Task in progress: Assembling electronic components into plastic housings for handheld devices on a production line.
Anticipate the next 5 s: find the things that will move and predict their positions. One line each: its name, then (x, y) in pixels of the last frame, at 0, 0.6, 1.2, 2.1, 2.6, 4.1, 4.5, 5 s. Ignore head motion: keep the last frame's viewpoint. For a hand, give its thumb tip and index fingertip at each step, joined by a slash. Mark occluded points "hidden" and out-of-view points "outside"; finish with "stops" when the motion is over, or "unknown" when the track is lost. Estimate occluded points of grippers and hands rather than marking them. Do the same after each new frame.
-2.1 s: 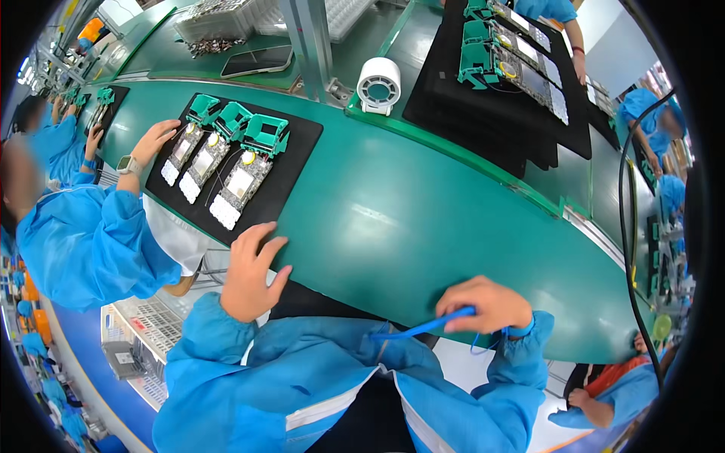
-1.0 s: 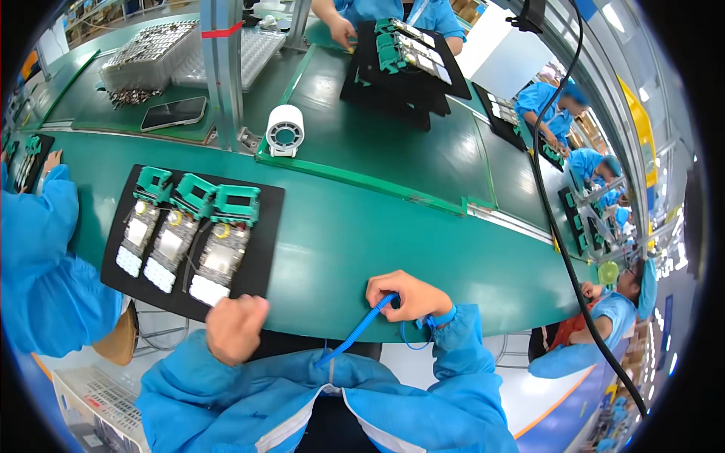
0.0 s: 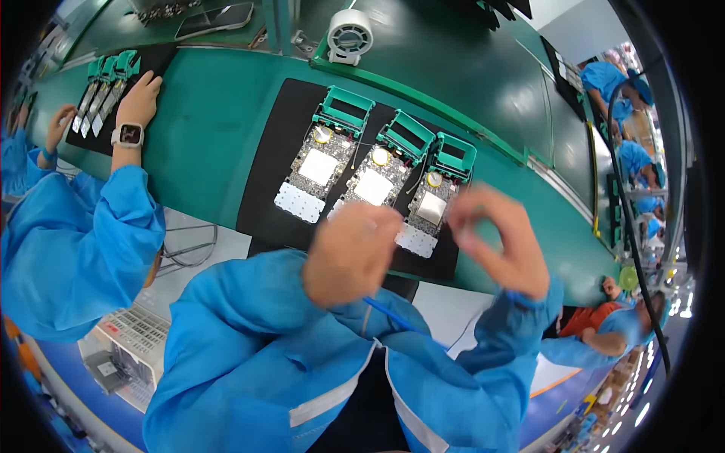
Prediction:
circuit board with green housing: (322, 159) (318, 162) (337, 175) (362, 182) (306, 164) (299, 159) stops
circuit board with green housing: (378, 176) (378, 176) (378, 176) (378, 176) (378, 176) (409, 188) (421, 189) (397, 159)
left hand: (387, 242)/(399, 227) (324, 154)/(313, 104) (356, 191)/(338, 173) (381, 210)/(359, 164) (304, 157)/(295, 153) (413, 202)/(395, 181) (426, 210)/(402, 162) (399, 195)/(399, 171)
right hand: (457, 243)/(455, 219) (368, 136)/(328, 86) (391, 176)/(374, 118) (398, 199)/(363, 144) (408, 155)/(404, 86) (429, 189)/(432, 143) (436, 200)/(419, 152) (414, 158)/(383, 119)

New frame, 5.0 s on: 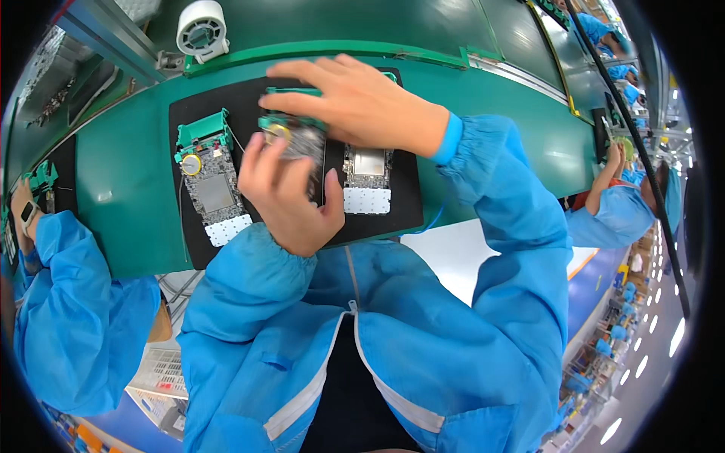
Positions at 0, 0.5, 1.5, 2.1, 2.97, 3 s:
black foam tray: (297, 164) (297, 164) (297, 164) (297, 164) (351, 152) (360, 152)
circuit board with green housing: (210, 181) (210, 181) (210, 181) (210, 181) (272, 155) (290, 151)
circuit board with green housing: (294, 142) (263, 143) (274, 157) (274, 157) (328, 137) (345, 136)
circuit board with green housing: (368, 153) (371, 145) (420, 162) (394, 166) (413, 151) (433, 151)
left hand: (324, 168)/(304, 151) (306, 158)/(317, 145) (435, 179)/(406, 141) (394, 171)/(342, 110) (211, 175)/(194, 144) (236, 168)/(218, 135)
right hand: (329, 117)/(270, 101) (402, 111)/(345, 89) (440, 155)/(409, 125) (411, 140)/(363, 134) (443, 180)/(451, 136) (462, 177)/(470, 137)

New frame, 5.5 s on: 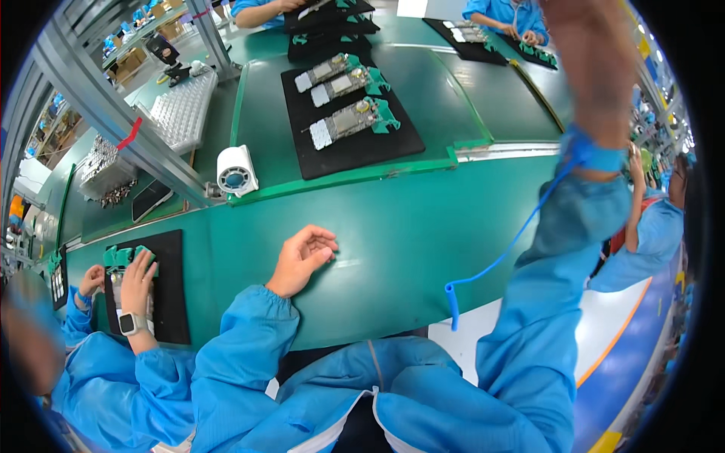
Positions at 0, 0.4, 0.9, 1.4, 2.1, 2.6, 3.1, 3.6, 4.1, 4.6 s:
black foam tray: (149, 289) (149, 289) (191, 296) (198, 297) (278, 290) (289, 292) stops
circuit board with green housing: (117, 283) (117, 283) (136, 291) (151, 296) (214, 284) (234, 290) (234, 292) (229, 292) (233, 299) (239, 303)
circuit board with green housing: hidden (155, 298) (168, 308) (174, 301) (247, 289) (255, 298) stops
circuit board with green housing: (145, 289) (145, 289) (189, 304) (197, 293) (253, 285) (265, 295) stops
left hand: (329, 250)/(332, 237) (333, 251)/(333, 241) (259, 346)/(247, 321) (246, 338)/(247, 334) (240, 318)/(238, 311) (210, 296)/(200, 280) (241, 297)/(213, 272) (237, 311)/(228, 292) (251, 313)/(230, 305) (261, 319)/(234, 300)
right hand: (547, 3)/outside (403, 177)/(396, 175) (398, 186)/(394, 184) (387, 200)/(383, 198) (399, 247)/(386, 207) (245, 264)/(205, 243) (269, 249)/(214, 242) (265, 290)/(220, 252) (265, 309)/(228, 262) (273, 312)/(227, 272)

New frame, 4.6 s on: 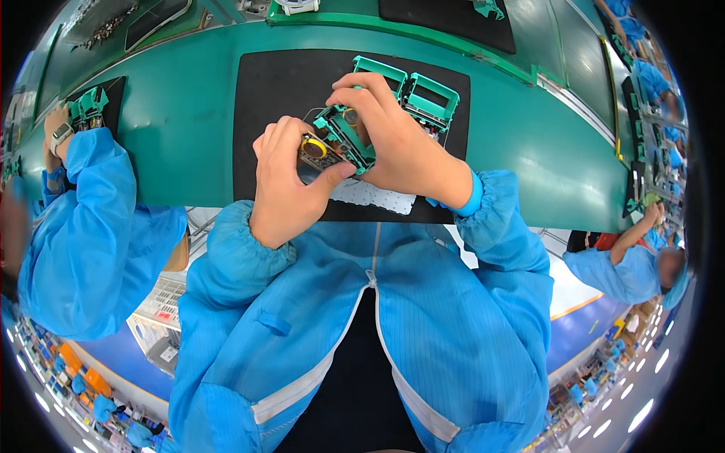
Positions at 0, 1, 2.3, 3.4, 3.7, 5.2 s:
circuit board with green housing: (328, 147) (278, 131) (282, 122) stops
circuit board with green housing: (368, 127) (356, 138) (403, 146) (415, 143) (357, 124) (339, 113)
circuit board with green housing: (417, 142) (417, 142) (417, 142) (417, 142) (417, 142) (470, 155)
left hand: (353, 171)/(317, 142) (273, 120)/(250, 122) (426, 169)/(396, 145) (430, 169)/(403, 134) (386, 168)/(374, 128) (472, 176)/(451, 154)
right hand: (355, 162)/(328, 109) (395, 108)/(343, 71) (430, 154)/(407, 106) (439, 154)/(400, 117) (399, 94)/(363, 49) (477, 168)/(481, 118)

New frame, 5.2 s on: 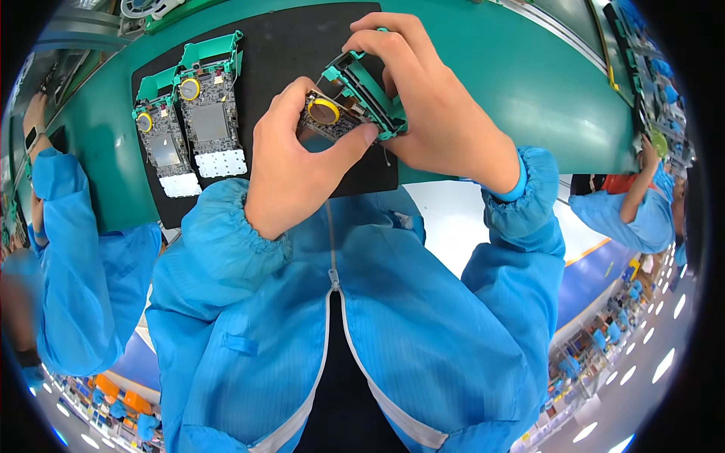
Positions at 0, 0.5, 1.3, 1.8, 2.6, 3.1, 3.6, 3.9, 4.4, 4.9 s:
black foam tray: (266, 113) (266, 113) (270, 128) (279, 27) outside outside stops
circuit board with green housing: (162, 134) (162, 134) (175, 140) (183, 64) outside outside stops
circuit board with green housing: (211, 108) (211, 108) (229, 116) outside outside hidden hidden hidden hidden hidden
circuit board with green housing: (346, 108) (347, 105) (306, 125) outside hidden hidden hidden hidden hidden hidden
small white portable fan: (151, 7) (151, 7) (151, 7) (151, 7) (151, 7) (173, 17) (186, 3) outside outside hidden
left hand: (369, 132)/(340, 112) (372, 136)/(334, 98) (140, 146)/(140, 135) (131, 98)/(137, 77) (374, 39)/(381, 35) (355, 25)/(394, 10) (405, 68)/(407, 42) (416, 79)/(418, 61) (384, 68)/(389, 63) (378, 61)/(385, 56)
right hand: (389, 119)/(350, 54) (391, 119)/(329, 74) (390, 154)/(400, 104) (549, 131)/(513, 42) unknown

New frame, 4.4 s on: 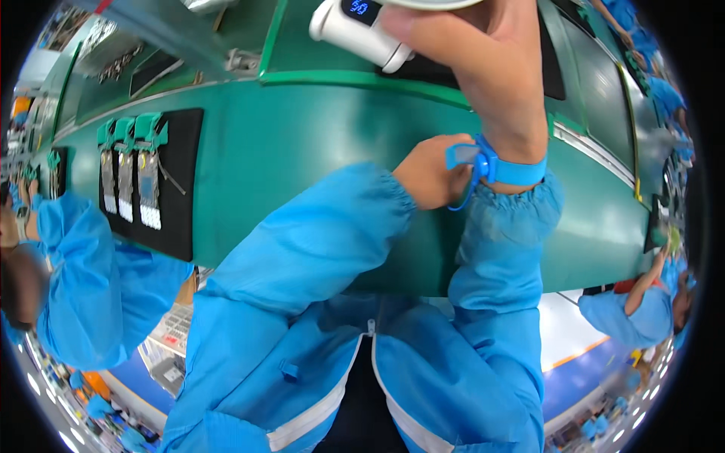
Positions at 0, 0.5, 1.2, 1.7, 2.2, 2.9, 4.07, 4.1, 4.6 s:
small white portable fan: (397, 14) outside outside outside outside outside outside stops
right hand: outside (557, 16)/outside (504, 26)/outside (505, 23)/outside (490, 37)/outside outside (518, 45)/outside (522, 46)/outside (512, 33)/outside

